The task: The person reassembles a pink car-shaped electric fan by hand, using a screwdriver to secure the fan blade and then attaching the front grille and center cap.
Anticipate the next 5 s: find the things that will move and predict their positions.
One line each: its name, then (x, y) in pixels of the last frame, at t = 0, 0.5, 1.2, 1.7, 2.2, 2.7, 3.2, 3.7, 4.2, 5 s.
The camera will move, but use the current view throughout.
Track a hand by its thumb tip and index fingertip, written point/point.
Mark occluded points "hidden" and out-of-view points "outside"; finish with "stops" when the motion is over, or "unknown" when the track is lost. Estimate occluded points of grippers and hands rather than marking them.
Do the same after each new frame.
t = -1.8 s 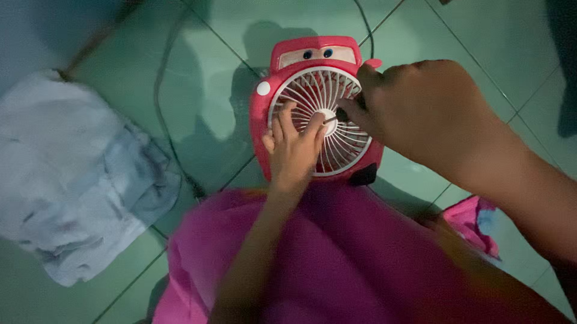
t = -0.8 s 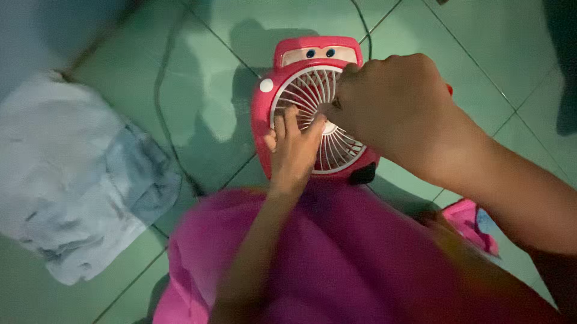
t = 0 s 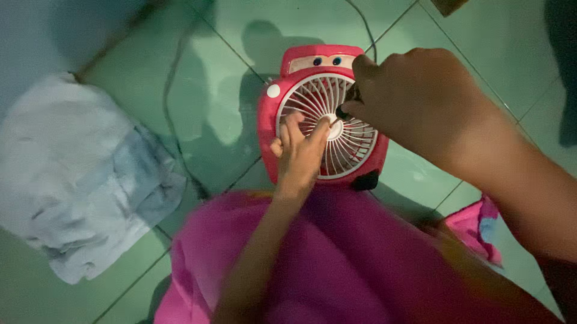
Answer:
black-handled screwdriver: (346, 108) (361, 115) (345, 117) (355, 114) (347, 116) (354, 115) (364, 104) (363, 113) (397, 80) (493, 86)
left hand: (326, 136)/(326, 119) (329, 135)/(327, 119) (319, 140)/(322, 120) (313, 139)/(322, 118) (316, 139)/(322, 122) (310, 126)/(312, 109) (309, 120)/(307, 110) (312, 118)/(308, 109) (312, 120)/(309, 111) (316, 121)/(303, 122)
right hand: (361, 112)/(376, 78) (354, 110)/(383, 75) (348, 111)/(382, 76) (360, 118)/(394, 80) (384, 103)/(367, 92) (381, 106)/(361, 70) (367, 128)/(380, 85) (393, 146)/(356, 125) (384, 130)/(378, 96) (463, 122)/(482, 100)

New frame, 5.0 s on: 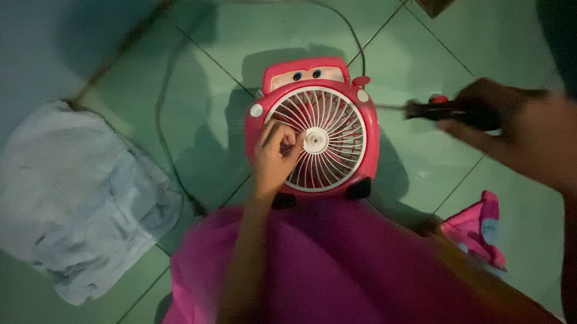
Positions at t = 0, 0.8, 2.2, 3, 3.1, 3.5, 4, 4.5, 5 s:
black-handled screwdriver: (444, 112) (408, 115) (368, 117) stops
red round center cap: (438, 100) (438, 100) (405, 90) (337, 115) (332, 118) (321, 130) (321, 136) (317, 137) (316, 136)
left hand: (303, 134)/(290, 137) (315, 144)/(315, 135) (307, 140)/(309, 129) (316, 145)/(314, 133) (314, 144)/(313, 133) (314, 142)/(310, 133) (300, 138)/(289, 135) (296, 142)/(299, 116) (299, 138)/(298, 117)
right hand: (444, 129)/(462, 106) (416, 121)/(426, 112) (401, 89)/(395, 100) (351, 114)/(335, 109) (341, 119)/(324, 106) (326, 147)/(316, 120) (329, 149)/(317, 127) (327, 150)/(310, 129) (329, 148)/(312, 128)

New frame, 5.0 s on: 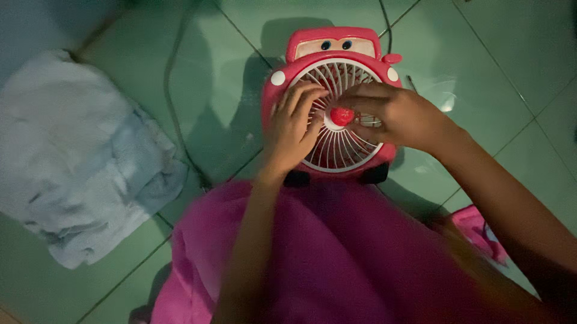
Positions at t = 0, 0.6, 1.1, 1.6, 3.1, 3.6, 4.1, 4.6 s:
left hand: (321, 116)/(323, 92) (342, 117)/(318, 89) (343, 114)/(315, 85) (346, 115)/(310, 78) (289, 92)/(264, 75) (288, 96)/(263, 82) (289, 94)/(268, 74) (287, 94)/(264, 77)
right hand: (353, 129)/(337, 105) (337, 132)/(345, 104) (349, 149)/(350, 112) (349, 148)/(351, 110) (347, 133)/(337, 111) (333, 114)/(360, 97) (340, 140)/(344, 111) (331, 126)/(347, 99)

